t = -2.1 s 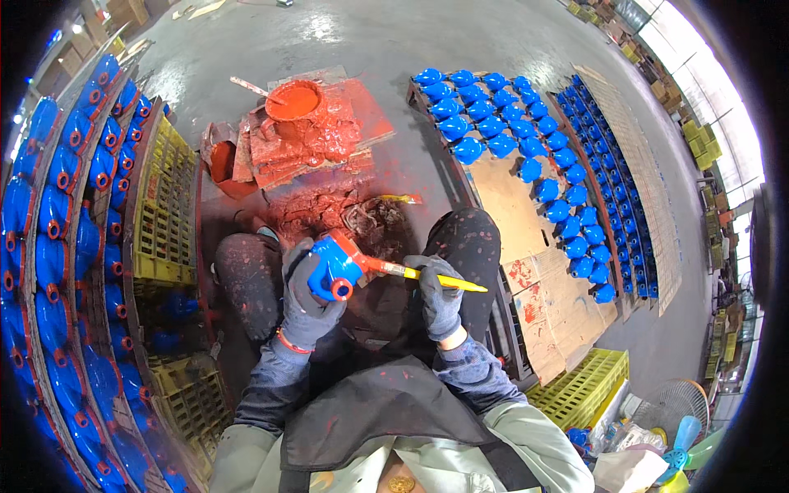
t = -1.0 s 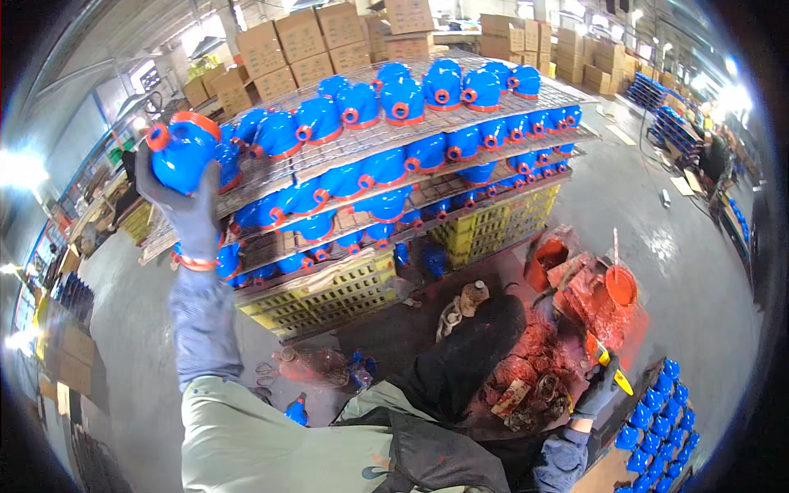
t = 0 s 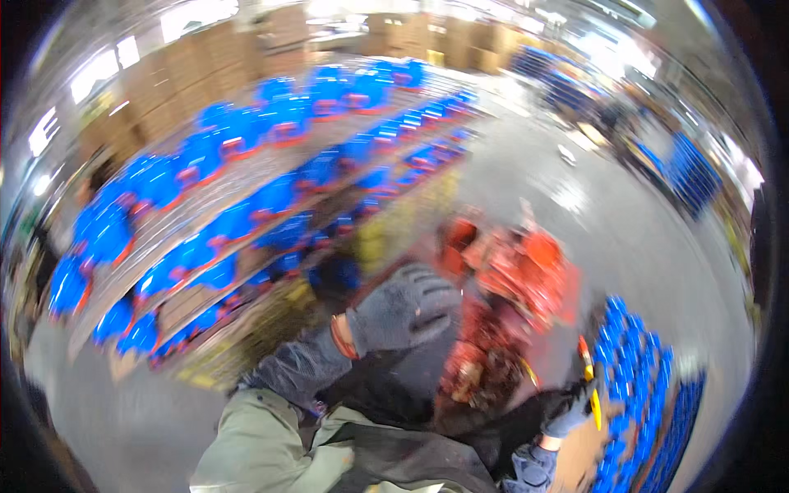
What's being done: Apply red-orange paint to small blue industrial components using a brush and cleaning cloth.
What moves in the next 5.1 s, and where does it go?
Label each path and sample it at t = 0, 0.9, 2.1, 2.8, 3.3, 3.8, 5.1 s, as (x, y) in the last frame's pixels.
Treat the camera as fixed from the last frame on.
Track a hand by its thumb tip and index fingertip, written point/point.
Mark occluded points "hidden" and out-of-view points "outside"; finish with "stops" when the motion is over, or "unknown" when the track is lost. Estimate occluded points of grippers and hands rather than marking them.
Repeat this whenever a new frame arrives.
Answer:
yellow-handled paintbrush: (590, 382) outside outside (632, 337) (561, 268) (577, 289) (600, 302)
blue valve housing: outside outside outside (570, 280) (494, 195) (513, 205) (567, 256)
left hand: (446, 325)/(462, 301) (500, 450)/(517, 454) (519, 462)/(539, 467) (552, 283)/(577, 267) (458, 200)/(482, 195) (478, 211)/(499, 207) (535, 264)/(542, 272)
right hand: (593, 382)/(595, 369) outside outside (641, 337)/(635, 322) (559, 265)/(562, 263) (584, 286)/(578, 283) (608, 302)/(603, 302)

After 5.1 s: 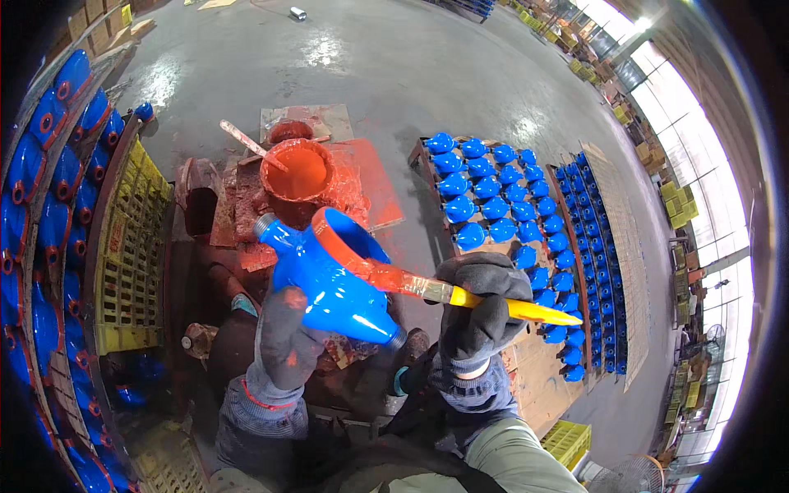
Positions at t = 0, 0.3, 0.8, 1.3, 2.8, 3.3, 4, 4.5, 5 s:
yellow-handled paintbrush: (466, 297) (459, 281) (440, 242) (436, 253) (439, 213) (435, 238) (409, 227) (427, 299) (439, 349)
blue valve housing: (330, 277) (325, 286) (339, 311) (369, 373) (368, 287) (365, 289) (360, 301) (387, 277) (321, 252)
left hand: (282, 287)/(309, 246) (240, 268)/(336, 248) (300, 293)/(387, 305) (367, 335)/(413, 352) (278, 280)/(343, 254) (379, 309)/(355, 258) (299, 284)/(353, 260) (298, 276)/(374, 257) (273, 245)/(321, 223)
right hand: (490, 313)/(466, 275) (488, 280)/(457, 263) (465, 234)/(440, 223) (459, 241)/(437, 231) (457, 217)/(429, 208) (425, 227)/(415, 221) (435, 223)/(404, 219) (425, 245)/(381, 230) (431, 350)/(436, 339)

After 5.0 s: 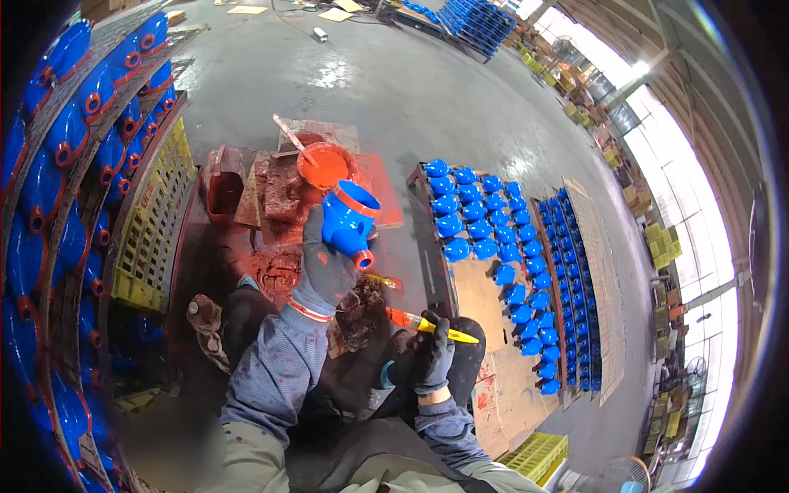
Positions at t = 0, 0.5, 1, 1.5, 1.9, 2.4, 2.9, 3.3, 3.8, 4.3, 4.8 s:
yellow-handled paintbrush: (429, 327) (447, 339) (436, 345) (426, 328) (413, 321) (397, 326) (407, 314) (400, 320) (461, 354) (491, 367) (512, 365)
blue valve housing: (350, 221) (367, 346) (360, 312) (359, 311) (294, 331) hidden hidden hidden hidden hidden hidden
left hand: (317, 208)/(351, 202) (370, 362)/(358, 335) (363, 331)/(352, 294) (363, 325)/(356, 290) (295, 358)/(267, 297) unknown
right hand: (423, 326)/(427, 319) (460, 331)/(443, 321) (442, 344)/(436, 334) (435, 327)/(431, 318) (421, 319)/(409, 311) (409, 313)/(394, 324) (415, 306)/(401, 300) (405, 315)/(393, 308) (469, 357)/(459, 337) (488, 360)/(492, 356) (510, 348)/(515, 360)

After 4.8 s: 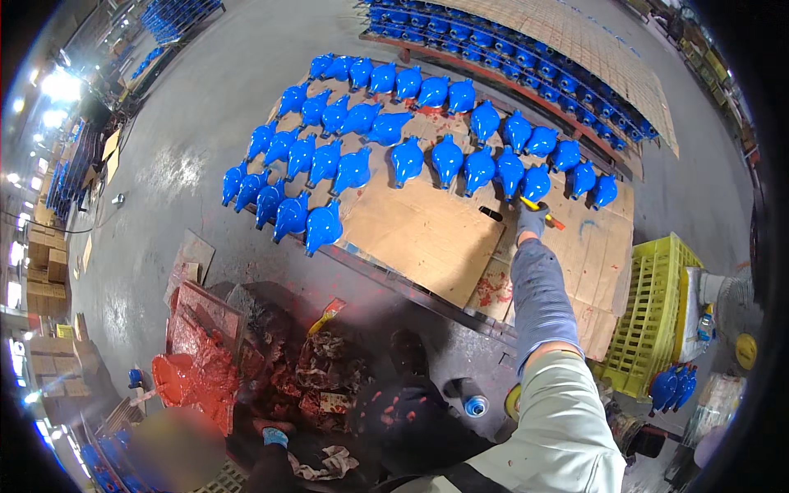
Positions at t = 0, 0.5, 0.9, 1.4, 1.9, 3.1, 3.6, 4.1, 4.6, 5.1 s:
yellow-handled paintbrush: (541, 213) (532, 257) (506, 330) outside (186, 409) (160, 453) outside (178, 491) (173, 449) (186, 426)
blue valve housing: (535, 184) (525, 233) (511, 379) outside outside outside outside outside outside outside
left hand: outside/(254, 485) outside/(261, 488) (307, 481)/(289, 467) outside outside/(157, 484) outside/(167, 484) (228, 487)/(170, 484) outside/(186, 458) (182, 489)/(186, 465) (215, 488)/(250, 481)
right hand: (518, 200)/(539, 201) (520, 255)/(533, 249) (497, 341)/(500, 324) outside (187, 415)/(176, 401) (157, 465)/(148, 436) outside/(171, 479) outside/(175, 477) (164, 446)/(164, 436) (176, 412)/(170, 413)

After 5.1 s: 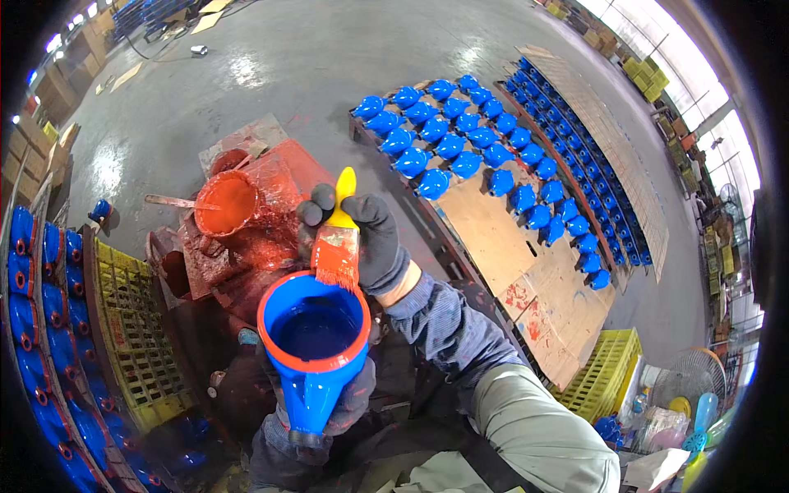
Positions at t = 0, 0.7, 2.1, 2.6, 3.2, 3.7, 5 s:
yellow-handled paintbrush: (340, 226) (354, 196) (356, 190) (352, 214) (283, 233) (381, 191) (407, 209)
blue valve housing: (313, 341) (285, 295) (288, 292) (304, 294) (309, 309) (294, 280) (247, 280)
left hand: (275, 338)/(366, 330) (271, 302)/(267, 272) (282, 291)/(271, 264) (316, 300)/(280, 266) (283, 291)/(324, 266) (308, 296)/(260, 255) (197, 294)/(234, 244)
right hand: (354, 202)/(331, 201) (379, 174)/(340, 176) (383, 171)/(346, 177) (329, 209)/(330, 210) (316, 230)/(293, 241) (366, 184)/(357, 172) (410, 210)/(400, 201)

